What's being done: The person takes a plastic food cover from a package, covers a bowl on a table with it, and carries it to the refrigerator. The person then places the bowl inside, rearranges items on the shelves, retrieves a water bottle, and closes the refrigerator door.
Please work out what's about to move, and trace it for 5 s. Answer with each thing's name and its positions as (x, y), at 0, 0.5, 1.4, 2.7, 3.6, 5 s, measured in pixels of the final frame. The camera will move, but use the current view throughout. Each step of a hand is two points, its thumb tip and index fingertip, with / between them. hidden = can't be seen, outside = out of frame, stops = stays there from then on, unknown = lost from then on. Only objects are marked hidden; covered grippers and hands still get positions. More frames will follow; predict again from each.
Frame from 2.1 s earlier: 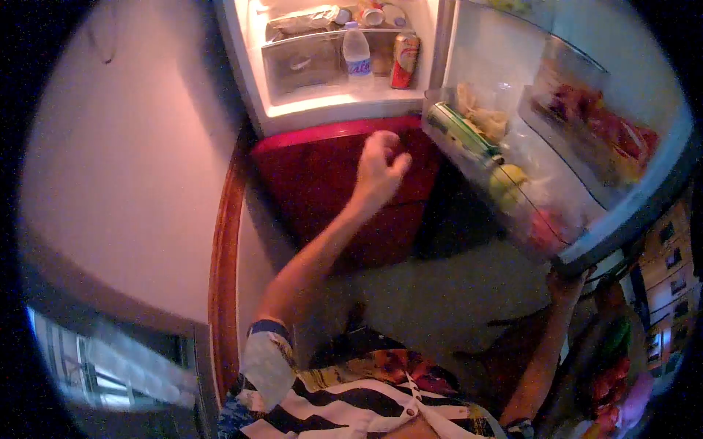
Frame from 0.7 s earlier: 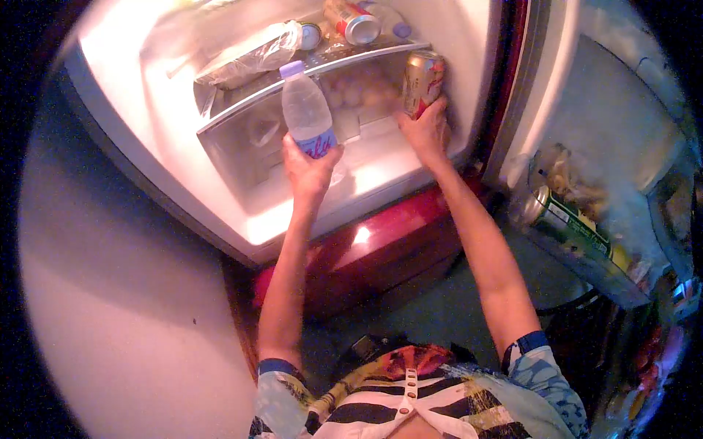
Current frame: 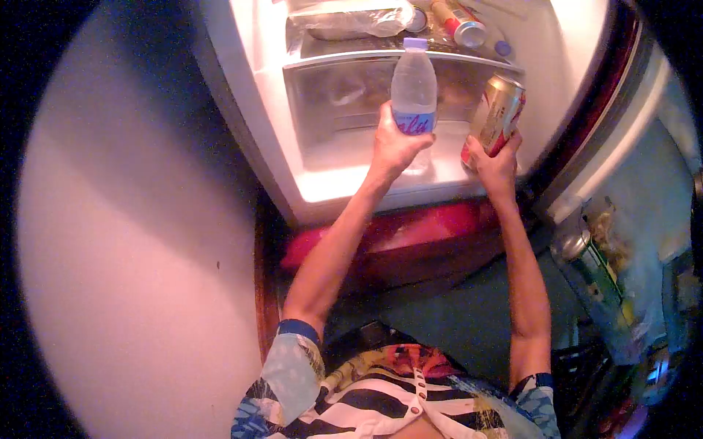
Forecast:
clear water bottle with blue cap: (414, 102) (361, 106) (387, 134) (407, 226) (434, 241) (479, 228)
gold and red drink can: (493, 121) (495, 121) (503, 122) (366, 66) (363, 77) (355, 64)
clear plastic fridge drawer: (349, 102) (352, 100) (393, 104) (426, 154) stops
clear plastic bag of food: hidden hidden (397, 101) (397, 101) (394, 132) (452, 92)
left hand: (431, 135)/(403, 106) (389, 127)/(370, 106) (410, 166)/(389, 139) (462, 280)/(416, 235) (473, 290)/(431, 244) (484, 282)/(437, 234)
right hand: (470, 139)/(508, 127) (474, 142)/(514, 123) (485, 144)/(520, 124) (385, 75)/(401, 58) (406, 123)/(412, 114) (339, 78)/(371, 42)

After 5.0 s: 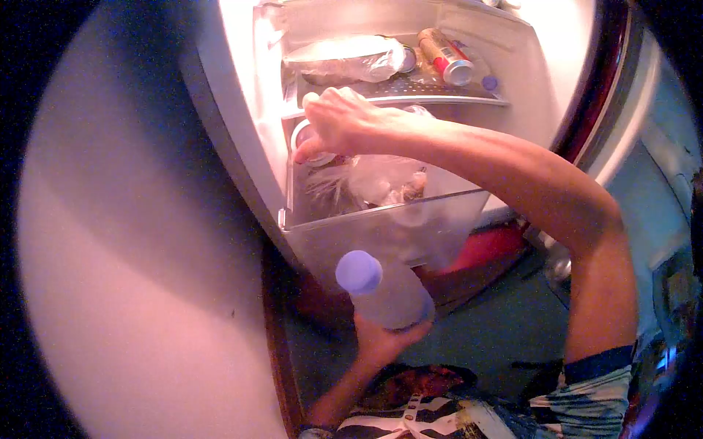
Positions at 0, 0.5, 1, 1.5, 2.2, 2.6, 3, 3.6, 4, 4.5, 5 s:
clear water bottle with blue cap: (388, 292) (399, 289) (392, 294) (370, 271) (393, 263) (409, 266) (413, 265) (435, 270) (422, 266) (420, 266) (421, 260)
gold and red drink can: (313, 143) (304, 137) (304, 137) (304, 137) (304, 137) (304, 137) (304, 137) (304, 137) (304, 137) (326, 136) (336, 132)
gold and red drink can: (445, 56) (459, 54) (461, 70) (357, 124) stops
clear plastic bag of food: (368, 181) (368, 181) (368, 181) (368, 181) (368, 181) (333, 173) (350, 179) (376, 186) (364, 182) (372, 158) (372, 158)
left hand: (433, 324)/(393, 282) (437, 325)/(402, 280) (436, 328)/(399, 289) (415, 296)/(372, 264) (419, 284)/(378, 253) (426, 289)/(392, 249) (426, 288)/(394, 248) (445, 290)/(414, 248) (437, 286)/(404, 246) (430, 290)/(402, 246) (432, 284)/(406, 239)
right hand: (301, 156)/(329, 116) (458, 71)/(473, 52) (468, 69)/(481, 59) (359, 144)/(373, 111) (340, 140)/(318, 116) (336, 148)/(314, 128) (374, 166)/(372, 160) (383, 170)/(381, 165) (392, 184)/(379, 182) (342, 147)/(335, 122) (352, 144)/(341, 118)

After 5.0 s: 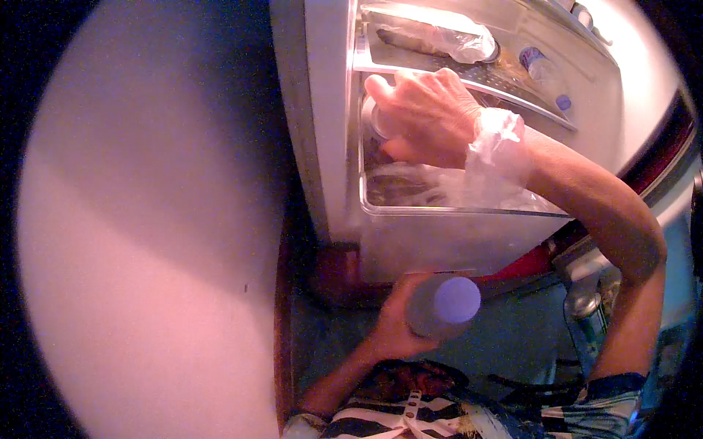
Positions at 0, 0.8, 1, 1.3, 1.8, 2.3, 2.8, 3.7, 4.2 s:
clear water bottle with blue cap: (440, 307) (410, 293) (400, 308) (389, 311) (386, 321) (411, 328) (426, 333) (419, 335) (406, 336)
gold and red drink can: (380, 117) (580, 37) (579, 32) (535, 51) (517, 38) (530, 50) stops
gold and red drink can: (406, 106) (406, 106) (406, 106) (406, 106) (406, 106) (403, 108) (396, 110) (389, 102) (398, 113)
left hand: (443, 337)/(430, 277) (427, 338)/(411, 279) (419, 351)/(409, 288) (410, 353)/(398, 295) (407, 360)/(384, 295) (418, 364)/(406, 291) (416, 365)/(415, 297) (416, 359)/(421, 298) (423, 337)/(419, 291)
right hand: (397, 135)/(391, 96) (585, 51)/(574, 26) (585, 33)/(584, 11) (542, 72)/(556, 36) (527, 78)/(540, 44) (406, 81)/(436, 93) (395, 126)/(414, 103) (436, 119)/(426, 71) (456, 137)/(450, 112)

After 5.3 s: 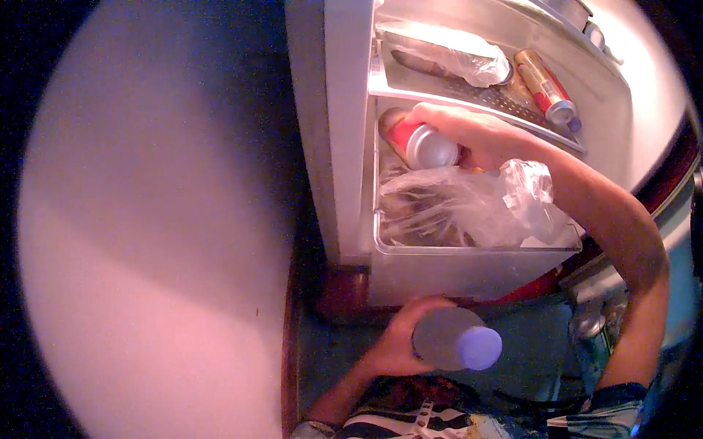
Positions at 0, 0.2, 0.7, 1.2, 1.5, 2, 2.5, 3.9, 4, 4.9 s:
clear water bottle with blue cap: (454, 340) (458, 339) (458, 327) (455, 327) (458, 328) (455, 320) (453, 318) (553, 234) (545, 236) (555, 250)
gold and red drink can: (417, 139) (439, 141) (415, 136) (456, 140) (456, 140) (456, 140) (456, 140) (424, 150) (429, 147) (431, 137)
clear plastic bag of food: (461, 209) (461, 209) (461, 209) (453, 204) (461, 204) (440, 205) (447, 206) (520, 168) stops
left hand: (446, 361)/(448, 307) (449, 363)/(454, 309) (440, 354)/(449, 296) (450, 353)/(452, 294) (447, 354)/(451, 295) (443, 353)/(451, 297) (439, 352)/(444, 291) (529, 327)/(518, 172) (530, 320)/(490, 164) (527, 330)/(521, 200)
right hand: (418, 147)/(394, 141) (428, 119)/(422, 131) (421, 135)/(432, 148) (471, 195)/(456, 193) (493, 201)/(483, 198) (464, 219)/(457, 202) (507, 244)/(476, 233) (449, 153)/(406, 139) (437, 148)/(399, 130) (444, 139)/(438, 121)

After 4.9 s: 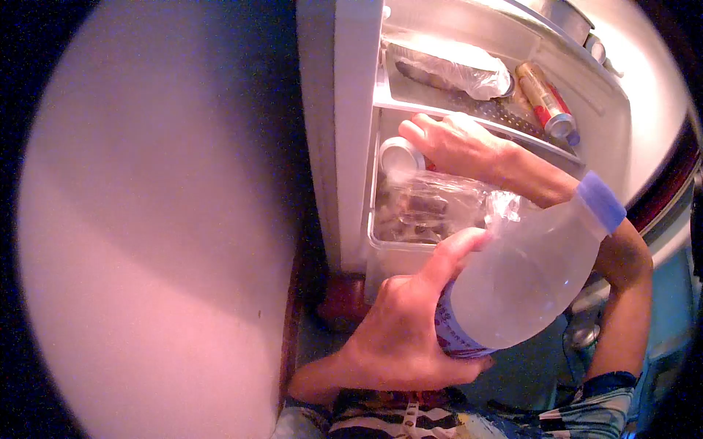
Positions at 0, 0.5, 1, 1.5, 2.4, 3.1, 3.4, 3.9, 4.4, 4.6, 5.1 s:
clear water bottle with blue cap: (516, 280) (495, 255) (473, 241) (453, 168) (510, 174) (492, 353) (503, 412) (509, 395) (515, 379) (509, 378) (571, 360)
clear plastic fridge drawer: (434, 233) (434, 233) (505, 243) (474, 189) (477, 170) (477, 170) (477, 170) hidden hidden hidden hidden
red refrigerator door: (648, 324) (648, 324) (648, 324) (648, 324) (648, 324) (614, 318) (632, 339) hidden (645, 311) (635, 277) (635, 370)
left hand: (483, 354)/(483, 229) (479, 345)/(453, 211) (489, 312)/(464, 232) (479, 216)/(449, 155) (519, 211)/(501, 166) (495, 377)/(495, 345) (499, 426)/(498, 407) outside/(505, 427) (499, 409)/(500, 386) (498, 400)/(497, 376) (576, 365)/(575, 347)
right hand: (424, 155)/(417, 137) (480, 175)/(461, 149) (520, 183)/(505, 174) (465, 152)/(474, 166) (524, 339)/(523, 333) (621, 385)/(621, 374) (618, 404)/(615, 392) outside/(541, 438) (486, 407)/(473, 405) (468, 405)/(454, 400) (581, 409)/(576, 404)

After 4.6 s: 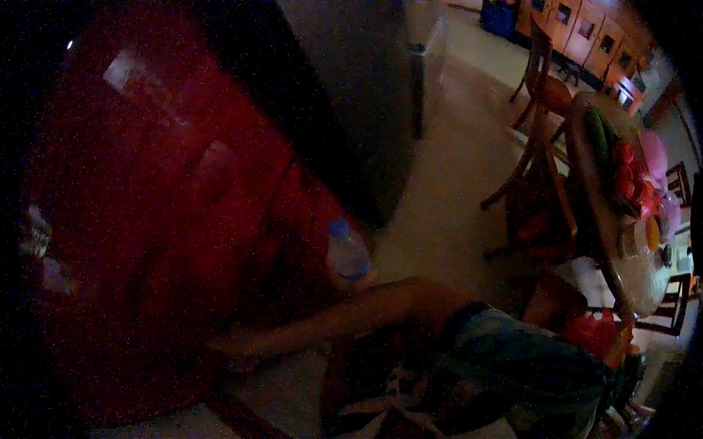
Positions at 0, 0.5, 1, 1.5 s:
clear water bottle with blue cap: (348, 252) (406, 170) (400, 51) (287, 71)
red refrigerator door: (154, 219) (197, 261) hidden hidden
left hand: (357, 276)/(338, 261) (417, 169)/(400, 158) (407, 51)/(392, 48) (316, 73)/(302, 76)
right hand: (257, 330)/(255, 332) (387, 237)/(375, 238) (464, 66)/(458, 69) (451, 32)/(446, 37)

